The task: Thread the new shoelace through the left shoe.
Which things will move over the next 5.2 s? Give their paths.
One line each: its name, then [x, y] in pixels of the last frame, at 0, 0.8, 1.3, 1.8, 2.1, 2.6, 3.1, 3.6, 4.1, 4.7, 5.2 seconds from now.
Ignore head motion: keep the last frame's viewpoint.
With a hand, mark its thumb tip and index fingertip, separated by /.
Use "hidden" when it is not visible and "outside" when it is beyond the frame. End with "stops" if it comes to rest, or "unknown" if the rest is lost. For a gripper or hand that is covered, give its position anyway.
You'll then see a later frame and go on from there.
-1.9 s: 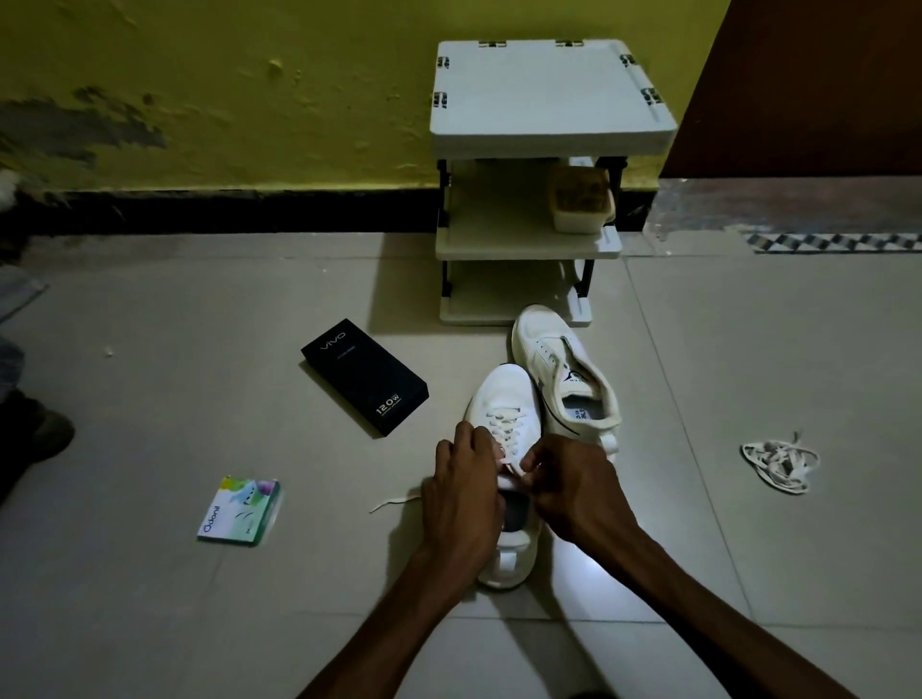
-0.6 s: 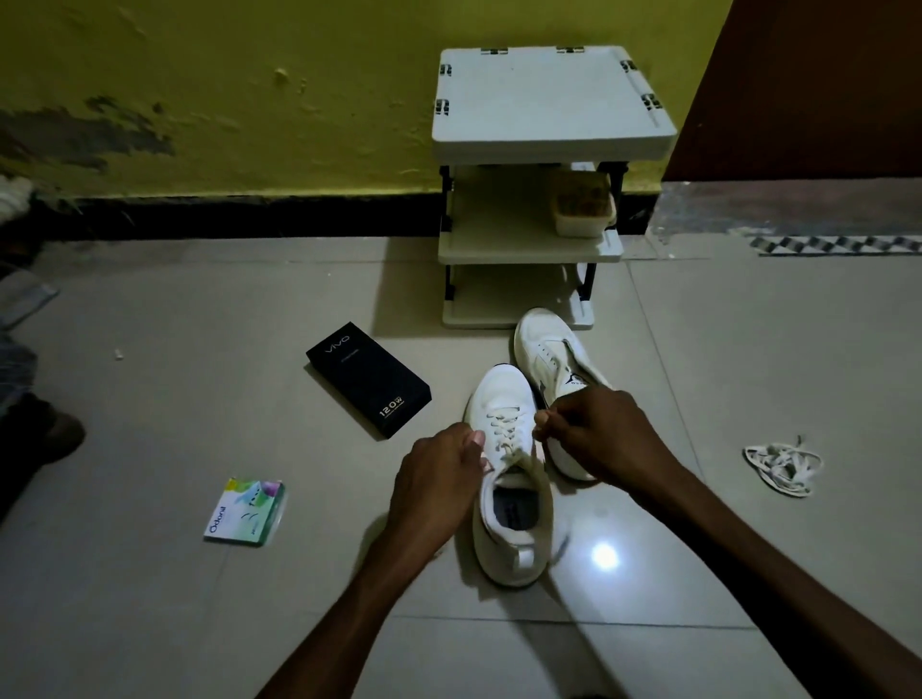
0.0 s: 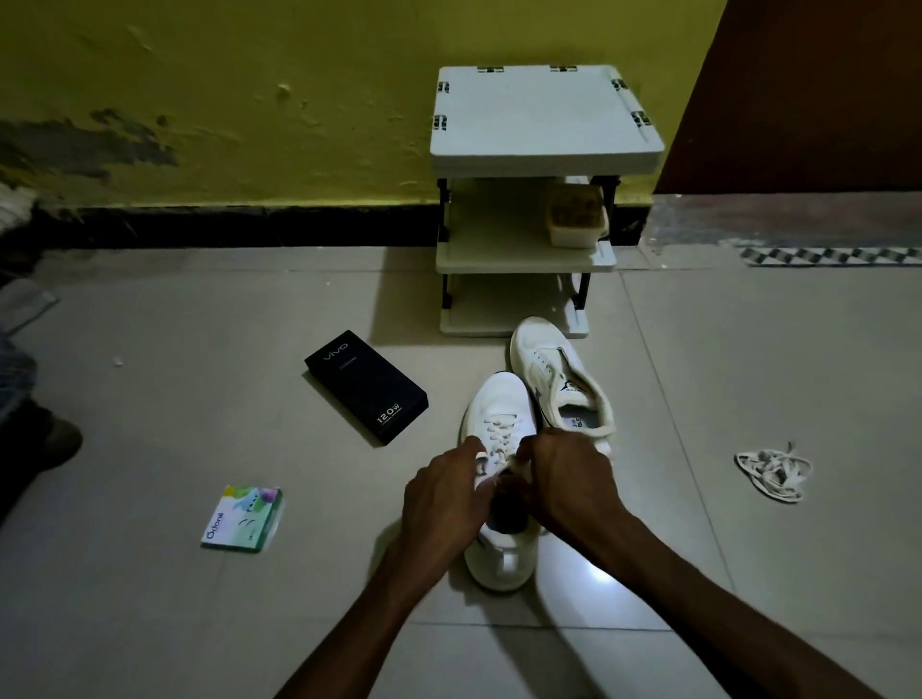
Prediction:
white shoelace: [501, 448] [498, 442] [499, 442] [501, 440] [500, 436] [499, 433] [494, 432] stops
left hand: [501, 466]/[482, 444] [496, 464]/[488, 445] [497, 462]/[490, 436] [490, 465]/[496, 448] [494, 469]/[499, 444] [498, 464]/[490, 430] [489, 461]/[485, 449] [488, 464]/[484, 449] [481, 474]/[479, 443] [491, 464]/[486, 445] [497, 475]/[475, 449]
right hand: [503, 461]/[520, 450] [513, 503]/[520, 482] [527, 452]/[525, 452] [515, 470]/[519, 454] [519, 472]/[513, 449] [513, 475]/[500, 449] [502, 486]/[510, 468] [501, 447]/[518, 450] [498, 454]/[522, 459] [488, 444]/[491, 433] [477, 444]/[491, 435]

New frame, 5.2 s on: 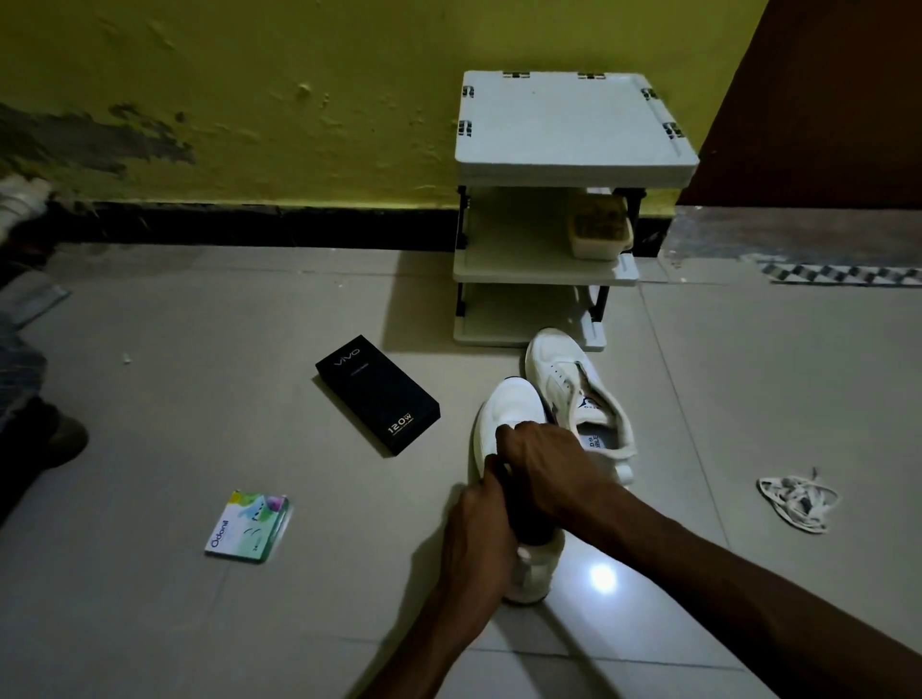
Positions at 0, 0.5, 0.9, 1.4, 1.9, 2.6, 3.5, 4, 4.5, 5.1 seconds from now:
left hand: [512, 494]/[490, 466] [502, 488]/[497, 449] [512, 487]/[504, 459] [516, 486]/[502, 470] [515, 492]/[494, 450] [507, 480]/[495, 444] [497, 485]/[488, 439] stops
right hand: [492, 461]/[507, 453] [508, 467]/[519, 430] [538, 452]/[528, 455] [526, 483]/[533, 463] [546, 496]/[536, 466] [514, 469]/[529, 456] [502, 457]/[511, 440] [516, 455]/[517, 458] [529, 457]/[520, 467] [526, 458]/[527, 463]

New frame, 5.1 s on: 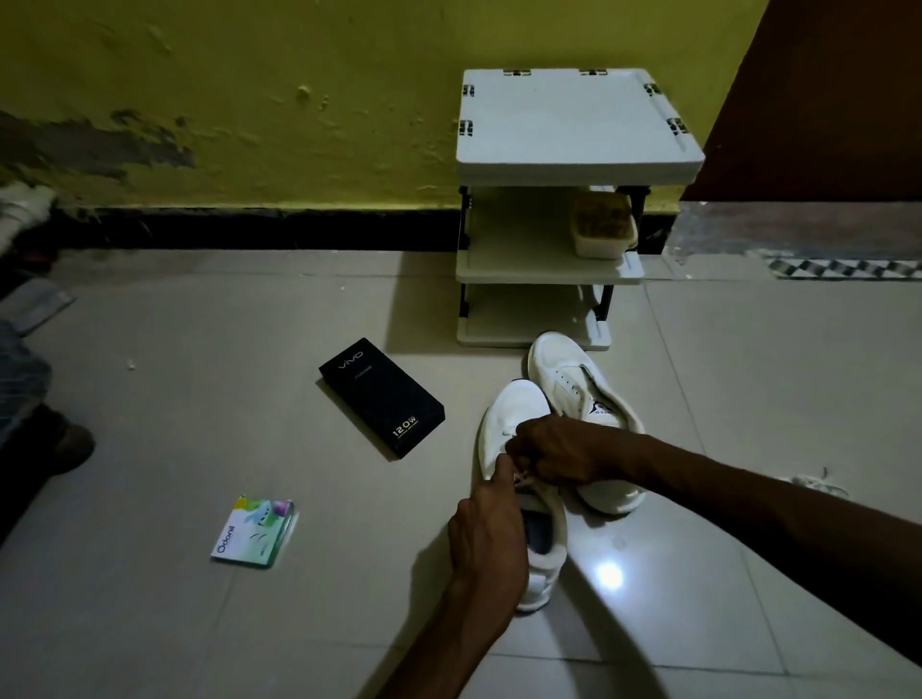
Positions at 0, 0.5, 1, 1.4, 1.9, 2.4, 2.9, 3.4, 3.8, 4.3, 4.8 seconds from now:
white shoelace: [513, 451] [523, 459] [521, 463] [523, 464] [526, 465] [526, 466] [538, 446] [547, 429] [555, 409] [558, 410] [527, 445]
left hand: [505, 485]/[499, 444] [508, 487]/[500, 453] [477, 457]/[468, 487] [497, 474]/[489, 488] [522, 472]/[510, 441] [515, 478]/[503, 469] [519, 382]/[537, 395] [515, 313]/[561, 314] [543, 279]/[563, 307] [561, 279]/[560, 268] [498, 420]/[483, 395]
right hand: [532, 461]/[533, 466] [536, 474]/[557, 474] [550, 495]/[548, 503] [534, 494]/[554, 499] [550, 481]/[549, 478] [558, 488]/[559, 489] [594, 353]/[567, 379] [605, 300]/[575, 316] [582, 292]/[583, 294] [595, 274]/[592, 270] [577, 463]/[558, 432]

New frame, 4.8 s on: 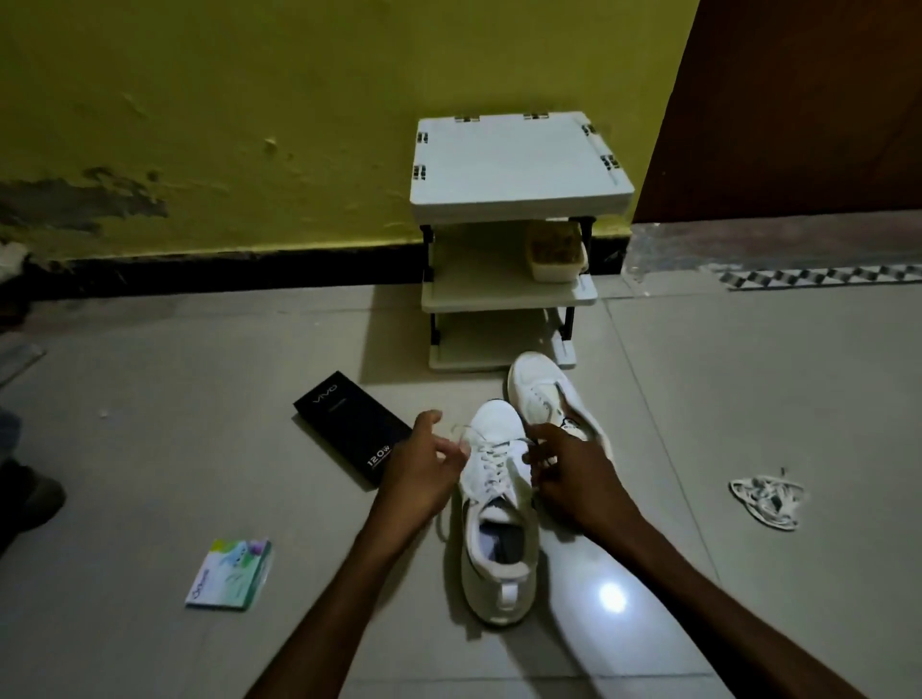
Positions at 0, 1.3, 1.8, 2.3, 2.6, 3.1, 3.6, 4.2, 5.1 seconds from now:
left hand: [464, 442]/[450, 419] [479, 464]/[461, 479] [496, 417]/[507, 432] [495, 467]/[490, 458] [491, 446]/[481, 447] [486, 432]/[479, 456] [509, 490]/[494, 473] [512, 488]/[496, 484] [508, 457]/[496, 484]
right hand: [541, 478]/[523, 449] [501, 468]/[503, 487] [473, 478]/[482, 494] [498, 452]/[512, 484] [500, 453]/[523, 485] [502, 458]/[515, 484] [503, 462]/[513, 486] [508, 462]/[514, 481] [509, 464]/[509, 479]

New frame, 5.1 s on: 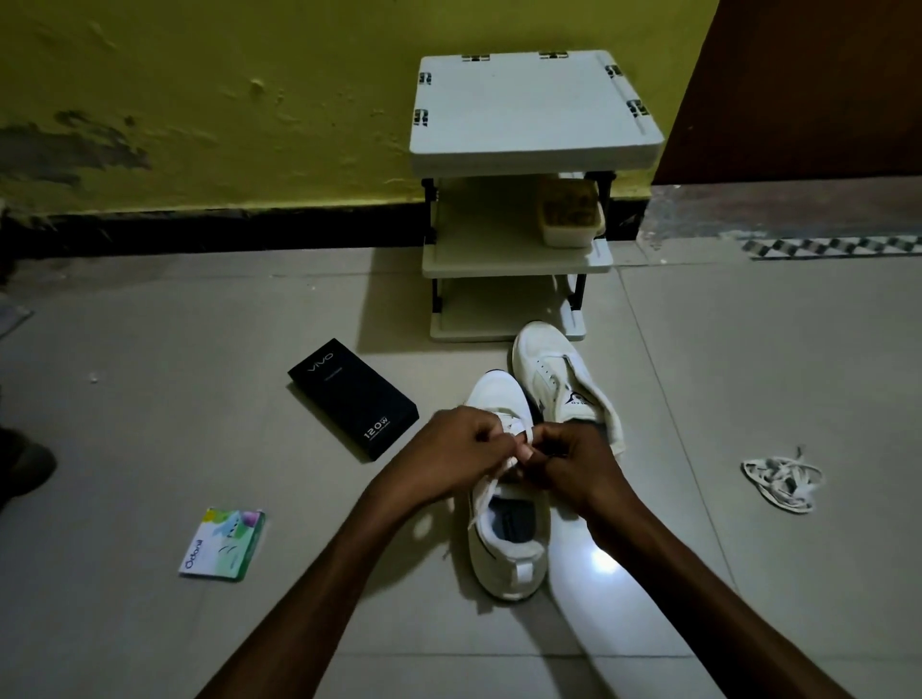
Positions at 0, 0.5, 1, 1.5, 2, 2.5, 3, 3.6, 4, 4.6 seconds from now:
left hand: [513, 436]/[499, 464] [447, 449]/[456, 448] [507, 478]/[504, 465] [509, 462]/[502, 463] [469, 466]/[461, 478] [475, 432]/[484, 448] [503, 417]/[508, 418] [515, 440]/[522, 403] [508, 448]/[518, 402] [497, 457]/[507, 407]
right hand: [513, 442]/[513, 458] [520, 446]/[515, 456] [528, 454]/[517, 450] [502, 463]/[491, 439] [557, 462]/[558, 467] [529, 433]/[529, 465] [526, 412]/[512, 416] [527, 442]/[508, 430] [518, 435]/[524, 409] [500, 454]/[502, 413]

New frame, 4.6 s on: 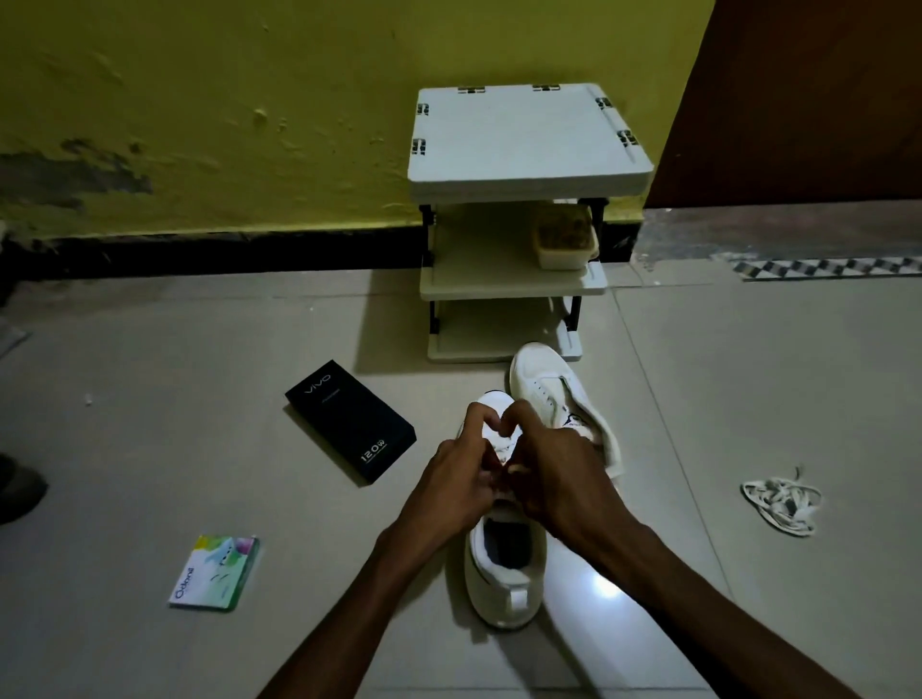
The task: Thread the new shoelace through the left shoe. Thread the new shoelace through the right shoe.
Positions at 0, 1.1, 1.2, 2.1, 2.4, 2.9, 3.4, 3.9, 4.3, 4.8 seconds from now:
white sneaker (laced): [504, 509] [504, 509] [504, 509] [504, 509] [504, 509] [504, 509] [477, 456] [466, 428] stops
white sneaker (unlaced): [566, 425] [566, 425] [566, 425] [566, 425] [566, 425] [566, 425] [566, 425] [557, 428] [573, 436] [608, 507]
white shoelace: [501, 457] [505, 480] [504, 479] [499, 485] [502, 487] [506, 494] [472, 411] stops
left hand: [495, 480]/[505, 429] [478, 454]/[469, 471] [479, 452]/[468, 469] [470, 439]/[452, 430] [473, 443]/[452, 429] [483, 458]/[461, 466] [468, 445]/[454, 440] [466, 390]/[453, 363] [573, 433]/[561, 384] [596, 495]/[591, 449]
right hand: [497, 477]/[499, 436] [534, 487]/[527, 483] [533, 479]/[525, 475] [527, 485]/[530, 530] [528, 493]/[534, 538] [537, 511]/[540, 502] [493, 452]/[497, 419] [530, 406]/[523, 386] [592, 442]/[587, 399] [631, 510]/[623, 471]

